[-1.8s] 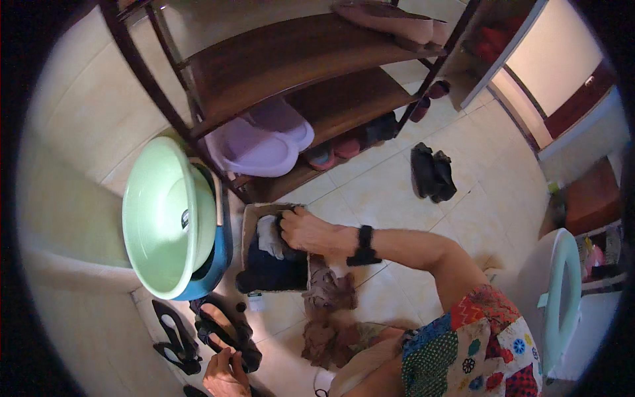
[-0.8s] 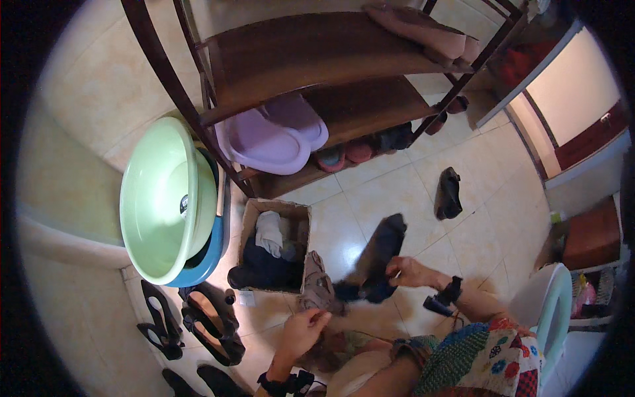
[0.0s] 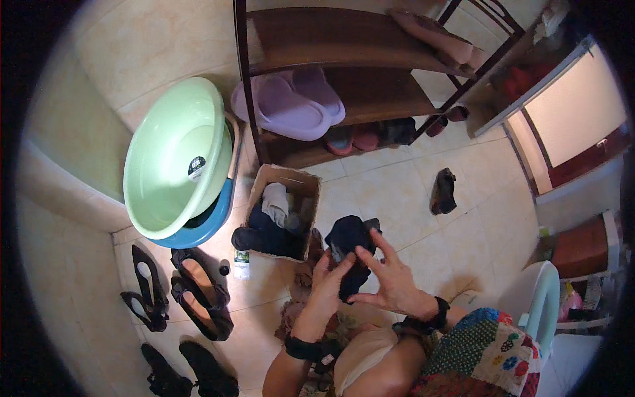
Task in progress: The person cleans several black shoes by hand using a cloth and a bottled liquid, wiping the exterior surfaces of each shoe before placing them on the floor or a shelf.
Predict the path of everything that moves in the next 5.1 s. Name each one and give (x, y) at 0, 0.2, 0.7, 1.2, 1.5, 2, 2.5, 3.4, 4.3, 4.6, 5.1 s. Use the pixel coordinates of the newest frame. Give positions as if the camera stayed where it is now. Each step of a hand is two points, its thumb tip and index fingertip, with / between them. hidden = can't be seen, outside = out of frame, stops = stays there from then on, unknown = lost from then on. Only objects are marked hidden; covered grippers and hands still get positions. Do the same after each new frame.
navy blue cloth: (348, 248) (377, 254) (403, 245) (424, 213) (316, 266) (253, 318) (238, 343) outside outside (225, 396) outside
black block-heeled shoe with buckle: (372, 228) (372, 228) (355, 250) (296, 294) (240, 376) (256, 367) (242, 366) outside outside outside outside
left hand: (350, 252)/(345, 241) (366, 266)/(372, 261) (349, 290)/(348, 284) (283, 369)/(292, 363) outside (273, 364)/(260, 361) (226, 372)/(233, 359) outside outside outside outside
right hand: (354, 290)/(363, 241) (374, 265)/(380, 231) (413, 243)/(403, 242) (444, 210)/(398, 190) (339, 261)/(298, 243) (237, 302)/(234, 303) (233, 341)/(220, 326) outside outside (232, 396)/(213, 394) (222, 396)/outside

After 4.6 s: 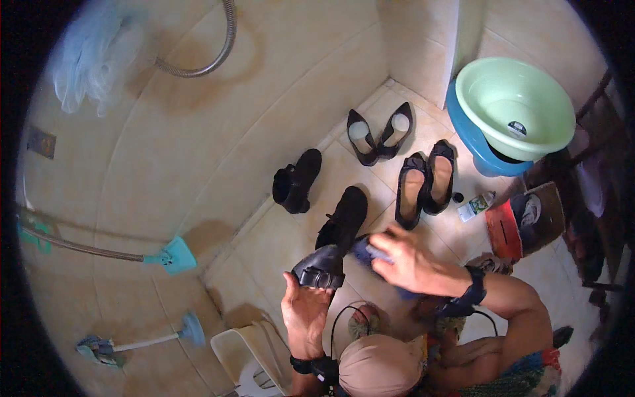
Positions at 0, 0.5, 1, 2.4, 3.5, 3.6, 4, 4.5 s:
navy blue cloth: (371, 253) (384, 227) (350, 253) (345, 271) (385, 234) (384, 231) (392, 230) (434, 207)
black block-heeled shoe with buckle: (319, 270) (338, 261) (356, 230) (308, 276) (319, 236) (311, 240) (309, 258) (322, 225)
left hand: (280, 267)/(316, 250) (288, 258)/(334, 248) (278, 245)/(341, 232) (358, 261)/(361, 250) (388, 242)/(383, 231) (380, 242)/(376, 233) (379, 247)/(377, 241) (370, 217)/(368, 195)
right hand: (374, 259)/(367, 239) (394, 251)/(380, 232) (368, 280)/(352, 262) (378, 304)/(361, 291) (403, 261)/(390, 242) (395, 261)/(394, 243) (408, 246)/(406, 235) (439, 223)/(443, 206)

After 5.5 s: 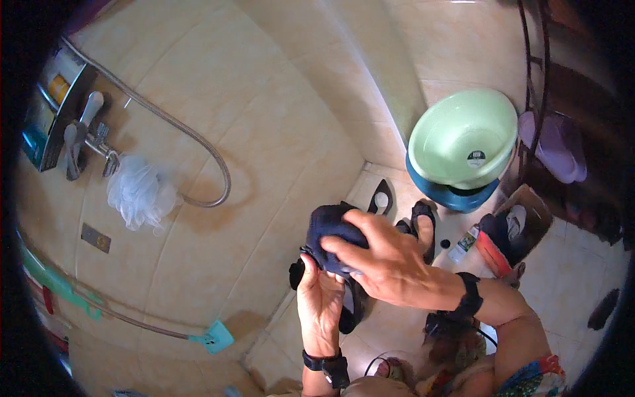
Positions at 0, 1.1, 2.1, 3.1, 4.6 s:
navy blue cloth: (335, 234) (348, 256) (406, 217) (346, 244) (363, 241)
black block-heeled shoe with buckle: (339, 283) (319, 248) (336, 258) (335, 267) (348, 269)
left hand: (297, 252)/(317, 238) (304, 256)/(324, 241) (310, 262)/(327, 246) (342, 259)/(347, 244) (333, 263)/(345, 249)
right hand: (355, 263)/(337, 236) (356, 276)/(340, 258) (419, 195)/(391, 193) (361, 258)/(343, 238) (377, 252)/(363, 232)

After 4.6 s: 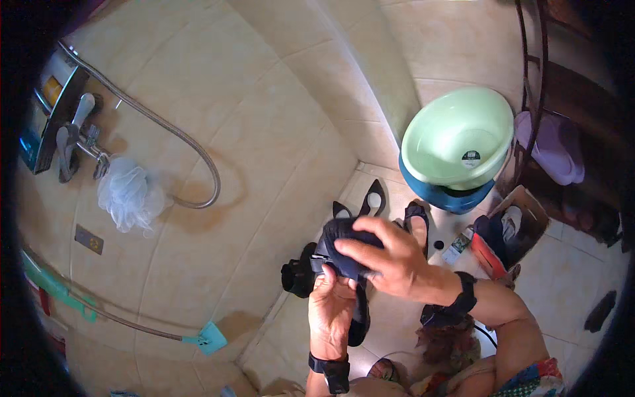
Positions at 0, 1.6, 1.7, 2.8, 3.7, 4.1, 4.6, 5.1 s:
navy blue cloth: (349, 246) (334, 316) (338, 317) (364, 264) (344, 288) (403, 239) (410, 258) (414, 268)
black block-heeled shoe with buckle: (335, 274) (319, 277) (321, 275) (357, 300) (337, 328) (359, 305) (397, 327) (388, 325)
left hand: (320, 268)/(333, 253) (274, 279)/(312, 259) (273, 277)/(314, 257) (359, 356)/(339, 340) (312, 355)/(318, 345) (301, 288)/(343, 285) (390, 314)/(396, 309) (386, 364)/(390, 352)
right hand: (365, 257)/(349, 238) (343, 327)/(325, 323) (348, 320)/(331, 315) (374, 271)/(360, 267) (363, 297)/(349, 293) (408, 242)/(399, 234) (417, 256)/(410, 248) (417, 268)/(415, 262)

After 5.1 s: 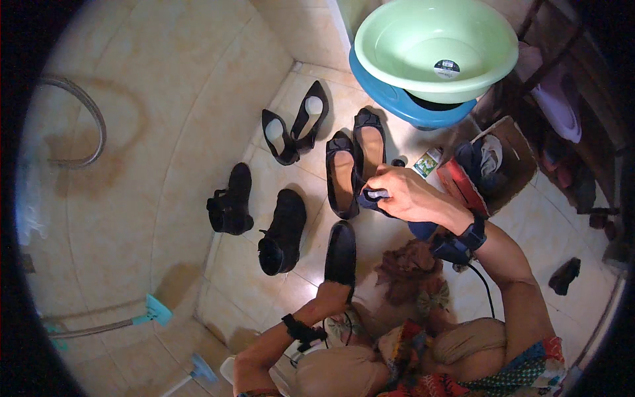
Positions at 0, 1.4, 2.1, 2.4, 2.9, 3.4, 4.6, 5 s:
navy blue cloth: (373, 198) (298, 204) (283, 181) (291, 236) (309, 241) (299, 226) (346, 195) (383, 282)
black block-heeled shoe with buckle: (340, 258) (291, 236) (268, 223) (258, 217) (275, 244) (305, 260) (315, 279) (298, 259)
left hand: (346, 306)/(347, 290) (248, 219)/(280, 203) (229, 219)/(245, 198) (219, 226)/(234, 207) (304, 251)/(295, 230) (329, 286)/(319, 267) (333, 354)/(314, 332) (328, 318)/(316, 301)
right hand: (378, 198)/(374, 190) (324, 225)/(281, 202) (287, 237)/(261, 216) (296, 270)/(274, 257) (343, 255)/(307, 252) (323, 246)/(295, 239) (366, 208)/(339, 200) (362, 296)/(341, 253)

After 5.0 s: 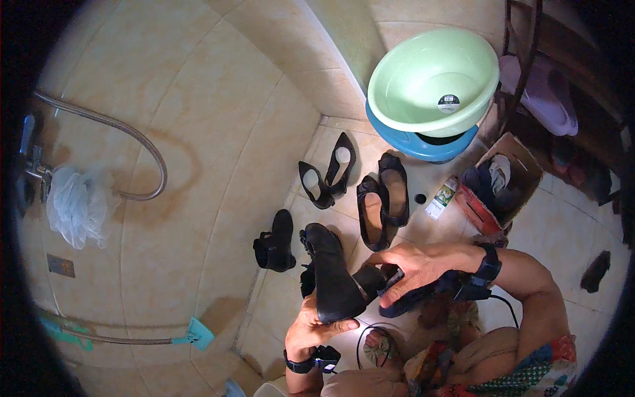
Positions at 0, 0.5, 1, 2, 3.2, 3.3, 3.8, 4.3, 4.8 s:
navy blue cloth: (405, 294) (392, 274) (334, 219) (359, 218) (339, 274) (339, 267) (397, 174) (408, 201) (415, 243)
black block-heeled shoe with buckle: (333, 278) (334, 231) (334, 251) (357, 255) (363, 234) (361, 229) (368, 259) (385, 283) (390, 282)
left hand: (358, 326)/(348, 312) (354, 293)/(339, 270) (350, 296)/(336, 270) (364, 306)/(353, 298) (351, 311)/(341, 296) (348, 311)/(339, 295) (351, 326)/(346, 313) (372, 323)/(376, 316) (372, 305)/(367, 300)
right hand: (386, 306)/(369, 273) (377, 286)/(366, 246) (354, 239)/(341, 233) (386, 243)/(373, 238) (364, 280)/(351, 274) (363, 278)/(348, 272) (412, 188)/(391, 179) (425, 203)/(398, 194) (412, 241)/(402, 231)

